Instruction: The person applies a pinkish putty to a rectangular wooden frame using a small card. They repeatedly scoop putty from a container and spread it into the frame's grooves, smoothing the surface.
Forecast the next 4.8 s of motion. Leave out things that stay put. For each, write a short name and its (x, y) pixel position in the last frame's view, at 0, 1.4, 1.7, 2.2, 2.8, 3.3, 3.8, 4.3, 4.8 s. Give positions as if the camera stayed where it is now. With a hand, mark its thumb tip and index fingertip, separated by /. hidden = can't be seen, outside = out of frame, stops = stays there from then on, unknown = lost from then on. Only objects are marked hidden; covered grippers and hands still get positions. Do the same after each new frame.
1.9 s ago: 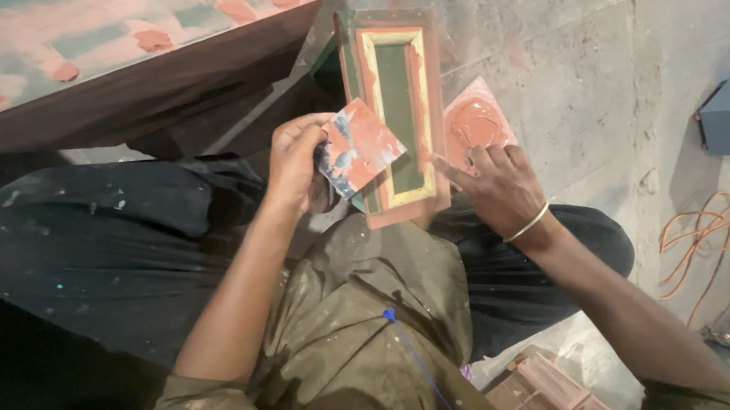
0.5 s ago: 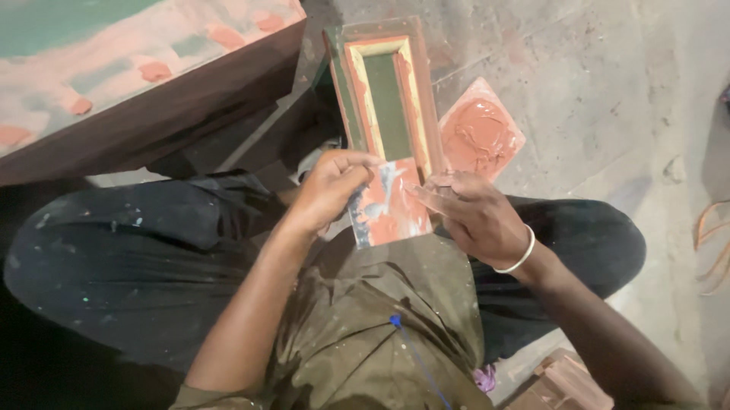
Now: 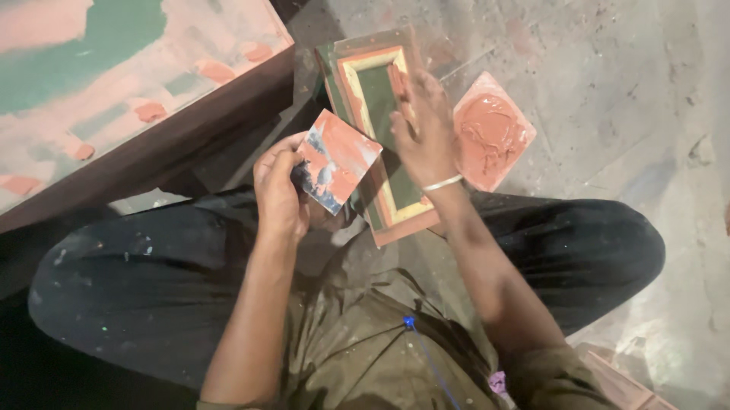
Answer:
small square putty-smeared card: (336, 161) (318, 173) (315, 170) (319, 170) (370, 206) (315, 161) (310, 173) (302, 199) (384, 241)
left hand: (296, 153)/(314, 137) (289, 161)/(306, 144) (281, 158)/(297, 140) (286, 158)/(305, 142) (344, 181)/(364, 173) (282, 162)/(294, 141) (281, 174)/(295, 151) (275, 202)/(289, 179) (363, 218)/(383, 209)
right hand: (395, 115)/(406, 74) (389, 172)/(363, 121) (350, 115)/(368, 64) (384, 155)/(358, 121) (428, 207)/(397, 175) (391, 122)/(361, 91) (401, 186)/(376, 167) (401, 220)/(381, 185) (470, 221)/(428, 219)

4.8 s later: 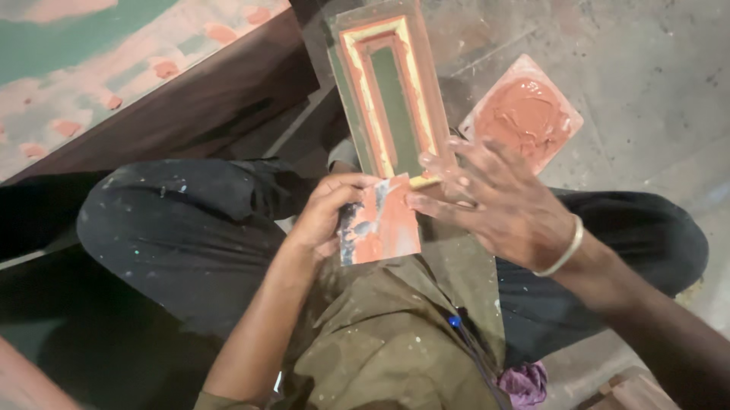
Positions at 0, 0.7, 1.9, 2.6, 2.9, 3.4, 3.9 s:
small square putty-smeared card: (381, 220) (395, 223) (368, 244) (354, 204) (340, 196) (365, 243) (356, 234)
left hand: (360, 195)/(383, 187) (375, 196)/(393, 191) (355, 217)/(372, 210) (325, 188)/(341, 175) (306, 182)/(322, 168) (346, 216)/(364, 213) (335, 207)/(355, 197)
right hand: (464, 202)/(409, 194) (451, 225)/(415, 205) (427, 251)/(394, 214) (429, 246)/(391, 215) (424, 221)/(430, 169) (411, 255)/(393, 205) (399, 269)/(383, 215)

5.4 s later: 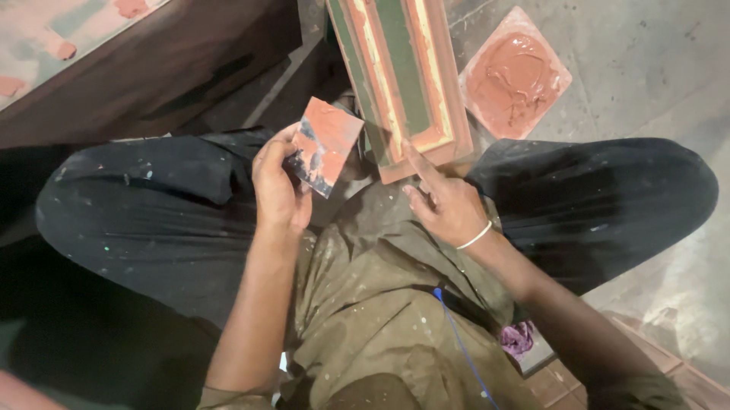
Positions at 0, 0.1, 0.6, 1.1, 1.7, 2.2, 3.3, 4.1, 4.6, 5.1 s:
small square putty-smeared card: (325, 146) (318, 145) (367, 214) (313, 146) (343, 151) (357, 152) (386, 123) (357, 102) (362, 107) (361, 109)
left hand: (288, 147)/(307, 126) (284, 140)/(306, 119) (348, 186)/(367, 179) (280, 149)/(300, 127) (309, 144)/(330, 127) (333, 130)/(357, 112) (351, 97)/(374, 89) (318, 89)/(337, 75) (324, 94)/(343, 80) (320, 95)/(340, 80)
right hand: (410, 191)/(411, 139) (408, 196)/(405, 146) (423, 239)/(403, 189) (425, 198)/(423, 147) (460, 171)/(450, 130) (478, 128)/(454, 115) (449, 105)/(414, 100) (435, 16)/outside outside outside

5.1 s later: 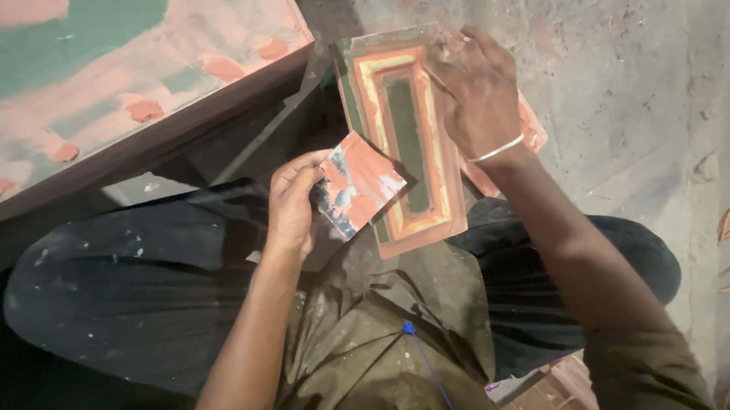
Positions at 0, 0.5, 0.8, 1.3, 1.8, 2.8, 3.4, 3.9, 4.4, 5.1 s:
small square putty-smeared card: (358, 186) (338, 177) (342, 173) (344, 184) (330, 186) (325, 192) (321, 182) (333, 194) (348, 239) (346, 220)
left hand: (318, 170)/(339, 156) (301, 168)/(320, 152) (302, 165)/(320, 150) (308, 170)/(325, 155) (293, 171)/(315, 150) (289, 176)/(311, 156) (290, 169)/(315, 150) (301, 180)/(318, 163) (326, 211)/(347, 197) (318, 198)/(337, 188)
right hand: (449, 80)/(429, 57) (412, 105)/(371, 87) (416, 101)/(382, 77) (424, 121)/(370, 115) (395, 141)/(414, 72) (425, 135)/(403, 90) (434, 157)/(390, 140) (439, 253)/(403, 232) (446, 260)/(417, 231) (430, 272)/(415, 230)

